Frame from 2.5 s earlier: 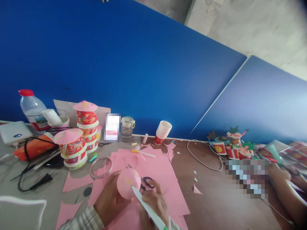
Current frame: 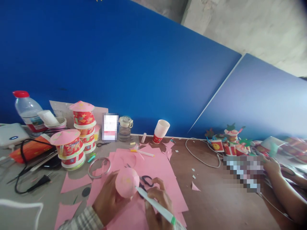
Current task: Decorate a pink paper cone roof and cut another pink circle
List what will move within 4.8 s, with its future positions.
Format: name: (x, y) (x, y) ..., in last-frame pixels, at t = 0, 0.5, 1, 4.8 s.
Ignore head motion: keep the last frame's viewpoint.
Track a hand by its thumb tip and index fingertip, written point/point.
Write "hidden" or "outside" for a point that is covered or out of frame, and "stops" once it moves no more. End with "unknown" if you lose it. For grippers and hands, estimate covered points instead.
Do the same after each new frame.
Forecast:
white marker with green end: (156, 205) (156, 204) (149, 215) (153, 214)
right hand: (149, 194)/(147, 201) (148, 193)/(148, 200) (142, 202)/(143, 212) (147, 197)/(145, 206)

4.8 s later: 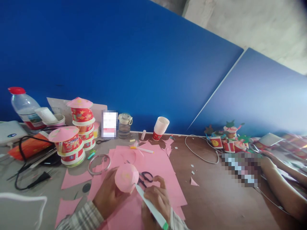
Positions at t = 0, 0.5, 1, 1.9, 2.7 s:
white marker with green end: (152, 208) (151, 211) (146, 214) (143, 213) hidden
right hand: (146, 192)/(145, 200) (143, 197)/(144, 205) (139, 196)/(140, 205) (135, 197)/(136, 207) unknown

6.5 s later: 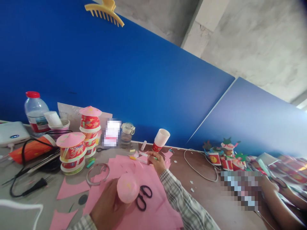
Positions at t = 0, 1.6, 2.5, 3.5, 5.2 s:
white marker with green end: (147, 155) (135, 154) stops
white marker with yellow end: (141, 160) (141, 160) (141, 160) (141, 160) (157, 192)
right hand: (149, 152)/(148, 150) (138, 152)/(138, 150) (146, 163)/(144, 159) (143, 198)/(144, 193) (166, 192)/(166, 191)

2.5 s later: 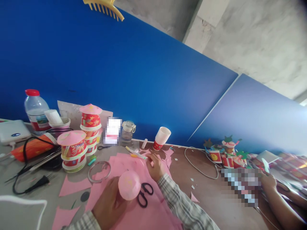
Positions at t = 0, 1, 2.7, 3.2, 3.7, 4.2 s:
white marker with yellow end: (140, 158) (140, 158) (159, 189) (157, 201) (155, 216) (153, 216)
right hand: (147, 161)/(144, 157) (144, 195)/(145, 191) (168, 190)/(167, 188) unknown

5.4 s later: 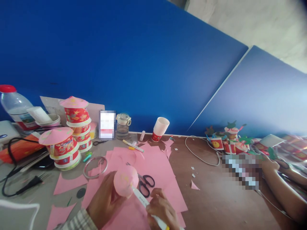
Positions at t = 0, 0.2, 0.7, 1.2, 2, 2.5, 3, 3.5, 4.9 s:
right hand: (149, 217)/(145, 211) (149, 217)/(145, 211) (150, 219)/(145, 212) (150, 220)/(146, 214) (151, 221)/(147, 214) (152, 223)/(147, 216) (151, 221)/(147, 214) (150, 223)/(145, 216) (149, 222)/(145, 218)

